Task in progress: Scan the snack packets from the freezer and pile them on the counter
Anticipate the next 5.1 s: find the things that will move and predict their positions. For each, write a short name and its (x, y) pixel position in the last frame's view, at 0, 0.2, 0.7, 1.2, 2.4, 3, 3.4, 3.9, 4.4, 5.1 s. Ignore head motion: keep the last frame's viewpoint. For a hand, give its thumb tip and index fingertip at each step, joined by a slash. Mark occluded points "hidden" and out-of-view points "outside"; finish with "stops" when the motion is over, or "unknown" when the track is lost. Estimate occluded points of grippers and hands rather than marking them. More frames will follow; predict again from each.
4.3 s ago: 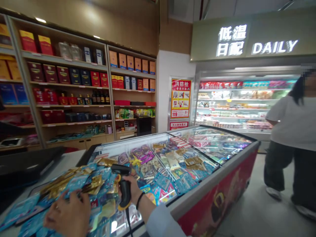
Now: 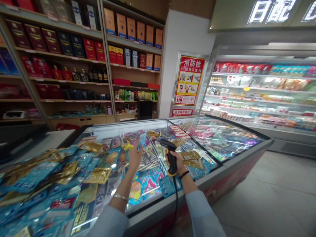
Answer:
black and yellow barcode scanner: (170, 156) (171, 155) (166, 154) (114, 161) (109, 170) (127, 161) (172, 152) (191, 155) stops
blue snack packet: (142, 141) (142, 140) (103, 137) (36, 159) hidden hidden hidden hidden hidden hidden
gold snack packet: (190, 155) (190, 155) (190, 155) (190, 155) (190, 155) (190, 155) (190, 155) (181, 149) (173, 144) (173, 144)
left hand: (142, 145)/(141, 139) (142, 145)/(141, 139) (107, 142)/(98, 131) (47, 157)/(44, 150) (30, 163)/(26, 166) (52, 151)/(51, 149) (130, 141)/(124, 134) (172, 151)/(172, 147) (174, 152)/(179, 149) (168, 143)/(166, 146)
right hand: (170, 151)/(166, 153) (171, 151)/(166, 152) (166, 152)/(162, 151) (115, 157)/(111, 159) (110, 162)/(102, 166) (129, 154)/(122, 157) (174, 149)/(167, 147) (194, 153)/(188, 152) stops

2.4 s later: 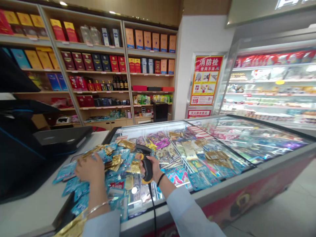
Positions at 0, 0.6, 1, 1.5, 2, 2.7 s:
black and yellow barcode scanner: (146, 163) (161, 155) (202, 149) (220, 154) stops
gold snack packet: (216, 155) (216, 155) (216, 155) (206, 149) (197, 143) (198, 143)
left hand: (95, 153)/(91, 155) (109, 144)/(106, 143) (161, 139)/(155, 133) (197, 150)/(197, 146) (199, 152)/(203, 148) (193, 142)/(190, 145)
right hand: (147, 155)/(140, 159) (162, 149)/(156, 152) (203, 146)/(196, 145) (223, 152)/(215, 150) stops

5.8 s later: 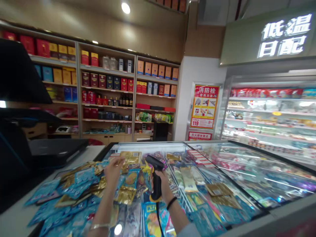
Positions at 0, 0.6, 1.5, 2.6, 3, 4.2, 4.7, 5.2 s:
black and yellow barcode scanner: (156, 177) (156, 176) (156, 179) (134, 182) (153, 177) (197, 170) (200, 169) (197, 174)
gold snack packet: (130, 158) (135, 159) (116, 162) (98, 172) hidden hidden hidden hidden
gold snack packet: (174, 158) (174, 158) (174, 158) (174, 158) (174, 158) (173, 157) (168, 157) (161, 157)
left hand: (124, 158)/(124, 157) (129, 160)/(129, 159) (111, 162)/(112, 158) (87, 172)/(90, 165) (109, 158)/(113, 156) (173, 157)/(167, 155) unknown
right hand: (156, 170)/(155, 173) (155, 171)/(154, 175) (155, 172)/(153, 178) (136, 176)/(130, 179) (156, 172)/(148, 172) (198, 165)/(195, 167) (200, 165)/(197, 166) (195, 169)/(193, 171)

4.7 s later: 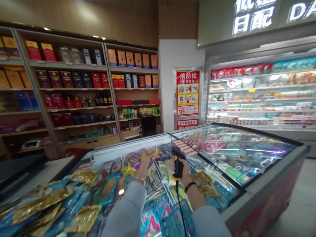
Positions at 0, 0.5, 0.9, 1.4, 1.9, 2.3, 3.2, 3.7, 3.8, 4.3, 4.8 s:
black and yellow barcode scanner: (178, 163) (167, 174) (145, 196) (134, 200) (80, 208) (78, 210) (76, 215) (127, 186) (144, 179) (214, 180) (224, 183)
gold snack packet: (147, 155) (135, 159) (119, 164) (75, 175) (16, 198) (24, 202) hidden hidden hidden hidden hidden
right hand: (178, 158)/(175, 160) (165, 168)/(164, 170) (139, 191)/(143, 193) (129, 195)/(130, 199) (81, 199)/(75, 206) (80, 200)/(71, 215) (78, 203)/(70, 213) (127, 179)/(121, 182) (144, 174)/(139, 173) (215, 177)/(207, 173) (223, 180)/(217, 177)

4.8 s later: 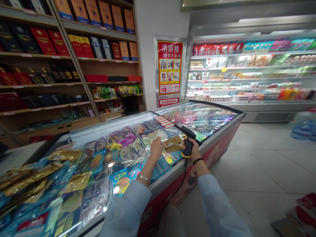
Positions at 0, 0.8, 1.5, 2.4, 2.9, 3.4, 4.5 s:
black and yellow barcode scanner: (188, 141) (179, 140) (169, 143) (166, 142) (86, 166) (70, 176) (76, 173)
gold snack packet: (172, 142) (163, 139) (142, 126) (109, 127) outside outside outside
left hand: (164, 143)/(162, 138) (158, 144)/(157, 139) (137, 131)/(137, 128) (103, 135)/(103, 130) outside outside outside
right hand: (188, 139)/(184, 138) (180, 136)/(175, 136) (168, 139)/(163, 140) (166, 139)/(162, 140) (86, 161)/(81, 164) (69, 171)/(63, 174) (75, 168)/(69, 172)

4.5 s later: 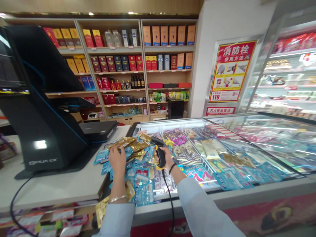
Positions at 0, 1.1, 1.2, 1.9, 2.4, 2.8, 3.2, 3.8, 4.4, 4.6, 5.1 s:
black and yellow barcode scanner: (160, 152) (160, 153) (160, 153) (215, 142) (274, 159) (273, 163) (274, 165) (255, 153) (235, 150) (237, 151) (227, 141)
gold snack packet: (237, 160) (237, 160) (237, 160) (237, 160) (237, 160) (236, 158) (236, 157) (204, 135) (198, 133) (198, 134) (174, 123)
left hand: (121, 147)/(121, 146) (124, 148)/(122, 146) (124, 147)/(121, 145) (165, 133)/(163, 127) (220, 151)/(219, 145) (227, 159)/(222, 152) (228, 161)/(223, 152) (199, 140)/(197, 135) (192, 136)/(191, 131) (192, 137)/(190, 131) (167, 128)/(164, 122)
right hand: (160, 148)/(156, 149) (160, 149)/(156, 150) (160, 149)/(156, 150) (218, 139)/(210, 139) (277, 156)/(265, 153) (274, 160)/(264, 159) (275, 161)/(263, 159) (256, 150)/(247, 149) (233, 146)/(231, 148) (234, 146)/(232, 148) (226, 139)/(220, 139)

